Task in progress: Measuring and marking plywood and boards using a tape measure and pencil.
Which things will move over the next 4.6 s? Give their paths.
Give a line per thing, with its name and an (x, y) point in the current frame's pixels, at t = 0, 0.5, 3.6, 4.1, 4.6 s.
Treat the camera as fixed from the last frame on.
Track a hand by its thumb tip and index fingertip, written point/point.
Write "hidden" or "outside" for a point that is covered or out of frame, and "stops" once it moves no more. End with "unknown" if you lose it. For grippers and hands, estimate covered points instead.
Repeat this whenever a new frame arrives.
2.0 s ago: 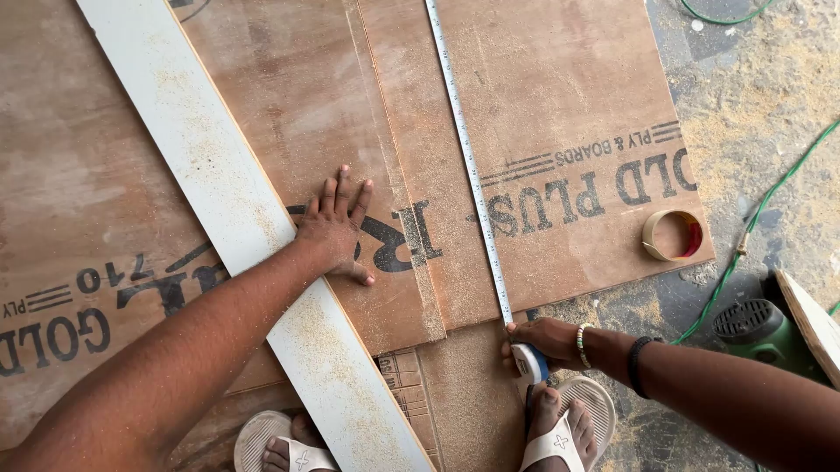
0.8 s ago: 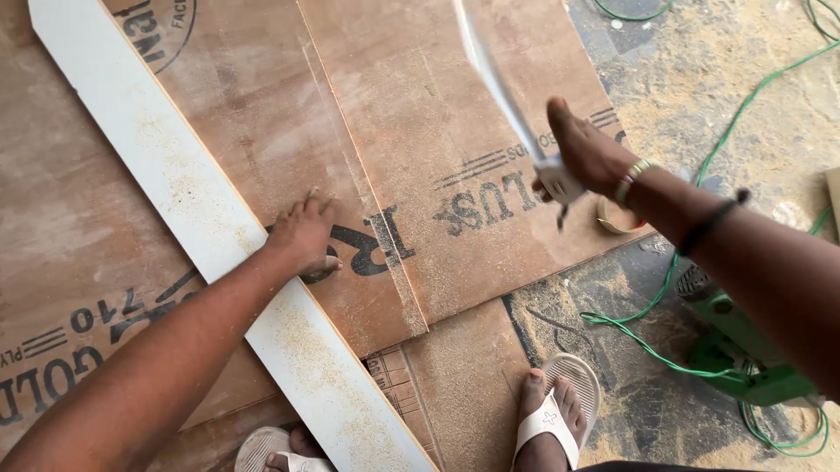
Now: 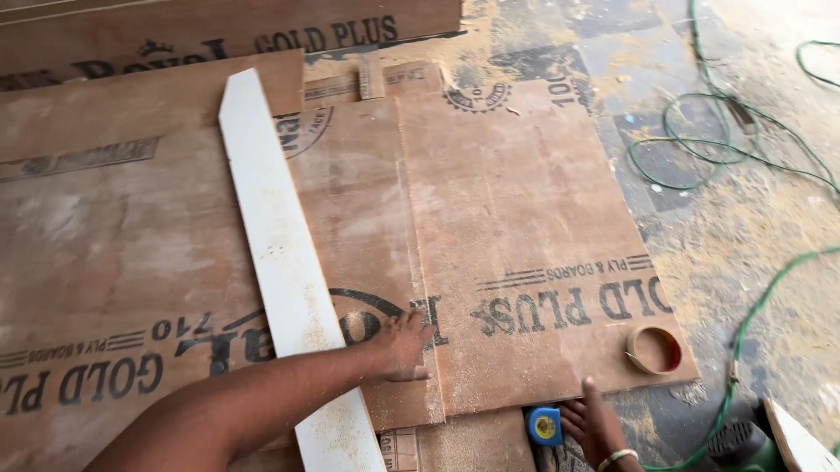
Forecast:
plywood panel with white back: (532, 243) (578, 217) (412, 161) (259, 151) (216, 150)
roll of adhesive tape: (654, 351) (753, 282) hidden hidden hidden
left hand: (427, 376)/(428, 325) (463, 291)/(446, 320) (511, 208)/(483, 105) (188, 114)/(95, 78) (123, 111)/(51, 99)
right hand: (581, 379)/(576, 394) (691, 336)/(672, 347) unknown

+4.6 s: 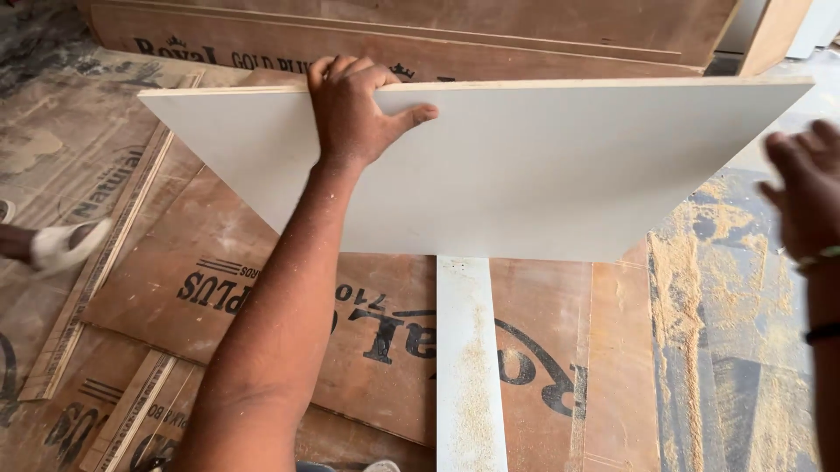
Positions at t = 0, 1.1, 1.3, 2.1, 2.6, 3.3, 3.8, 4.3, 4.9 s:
blue tape measure: hidden hidden hidden outside outside (727, 408) outside outside outside
plywood panel with white back: (472, 164) (402, 120) (391, 113) hidden hidden hidden hidden hidden hidden
long white board strip: (467, 341) (467, 341) (467, 341) (467, 341) (508, 323) (491, 312) (574, 328) (673, 355) (725, 369)
right hand: (768, 137)/(814, 124) (692, 50)/outside (832, 87)/(826, 61) (765, 378)/(772, 345) outside (694, 410)/(682, 399) outside outside outside

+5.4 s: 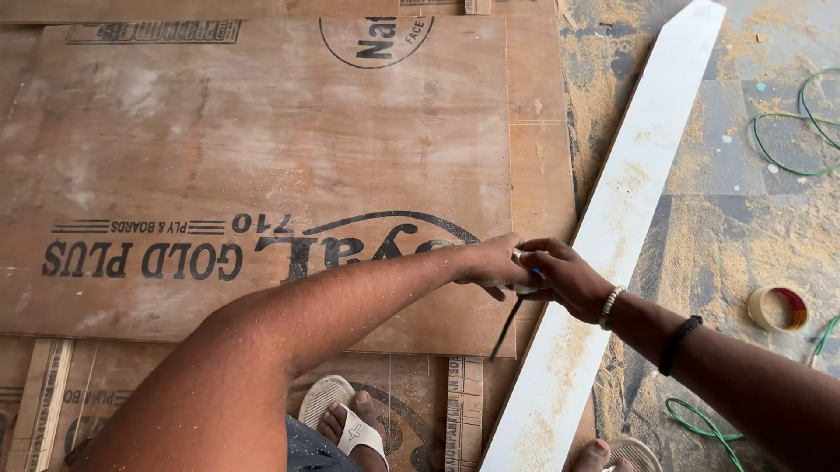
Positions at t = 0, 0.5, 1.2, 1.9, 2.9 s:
blue tape measure: (522, 269) (510, 274) (425, 164) (371, 224) (354, 207)
left hand: (540, 290)/(522, 258) (523, 304)/(512, 265) (432, 172)/(443, 159) (394, 225)/(387, 225) (357, 213)/(355, 217)
right hand: (525, 255)/(521, 250) (515, 278)/(522, 274) (592, 175)/(601, 183) (552, 230)/(553, 226) (556, 254)/(550, 219)

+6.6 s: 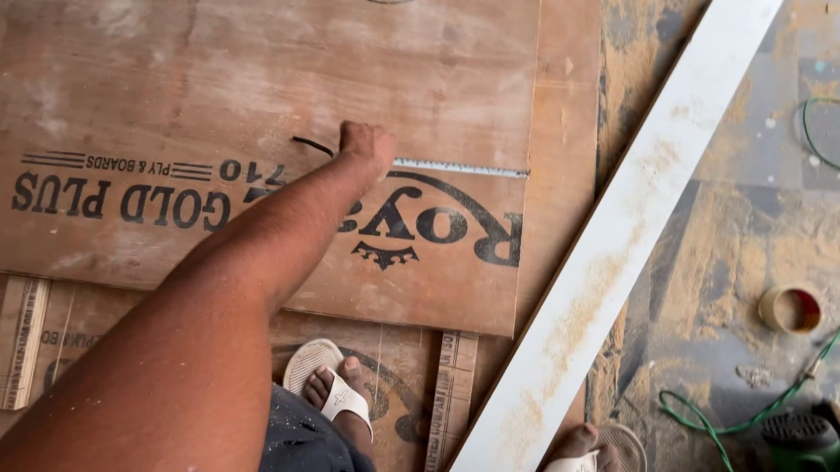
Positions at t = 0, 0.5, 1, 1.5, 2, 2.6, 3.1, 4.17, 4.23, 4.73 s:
blue tape measure: (374, 155) (379, 152) (373, 158) (372, 159) (375, 158) (372, 148) (315, 75) (296, 30) (292, 39) (261, 7)
pink pencil: hidden hidden hidden (548, 195) (466, 233) (520, 227) (539, 128) (514, 139) (512, 140) (482, 79)
left hand: (374, 160)/(375, 156) (379, 157)/(381, 153) (372, 164)/(370, 164) (372, 160)/(372, 165) (379, 157)/(381, 162) (377, 145)/(378, 151) (320, 69)/(319, 68) (302, 27)/(302, 25) (300, 35)/(300, 34) (275, 2)/(276, 3)

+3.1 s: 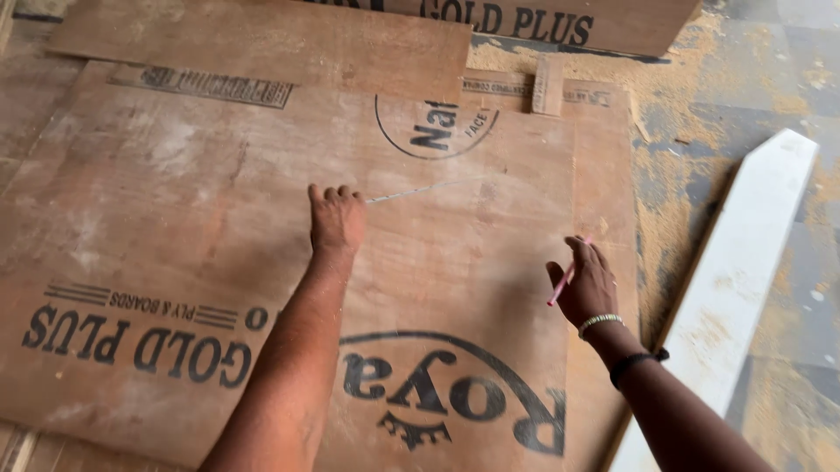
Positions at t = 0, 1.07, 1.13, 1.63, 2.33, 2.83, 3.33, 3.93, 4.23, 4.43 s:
blue tape measure: (345, 210) (330, 163) (325, 170) (299, 140) (278, 183) (256, 170) (249, 209) (215, 40) (342, 110) (372, 139)
pink pencil: (568, 275) (540, 275) (538, 278) (510, 225) (458, 130) (358, 107) (546, 69) (570, 11) (557, 146) (505, 171)
left hand: (351, 206)/(350, 203) (335, 160)/(335, 159) (333, 166)/(333, 164) (312, 136)/(314, 136) (290, 182)/(289, 180) (270, 163)/(269, 161) (256, 200)/(255, 201) (238, 48)/(241, 49) (350, 110)/(354, 111) (383, 138)/(382, 140)
right hand: (547, 267)/(565, 241) (530, 270)/(547, 251) (531, 267)/(551, 247) (539, 403)/(546, 399) (436, 106)/(449, 117) (339, 96)/(352, 96) (511, 41)/(514, 54) (532, 17)/(546, 24) (537, 149)/(532, 137) (496, 156)/(495, 147)

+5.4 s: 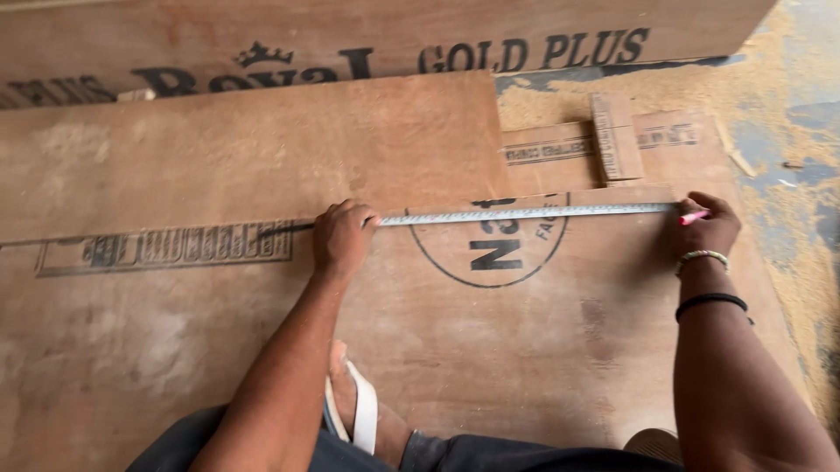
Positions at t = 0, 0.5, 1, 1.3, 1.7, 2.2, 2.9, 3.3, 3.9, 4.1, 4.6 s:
pink pencil: (696, 216) (674, 216) (682, 215) (665, 197) (547, 204) (530, 216) (522, 221) stops
right hand: (682, 200)/(688, 194) (665, 204)/(677, 192) (673, 203)/(682, 199) (637, 159)/(615, 154) (550, 178)/(511, 206) (500, 221)/(491, 216) stops

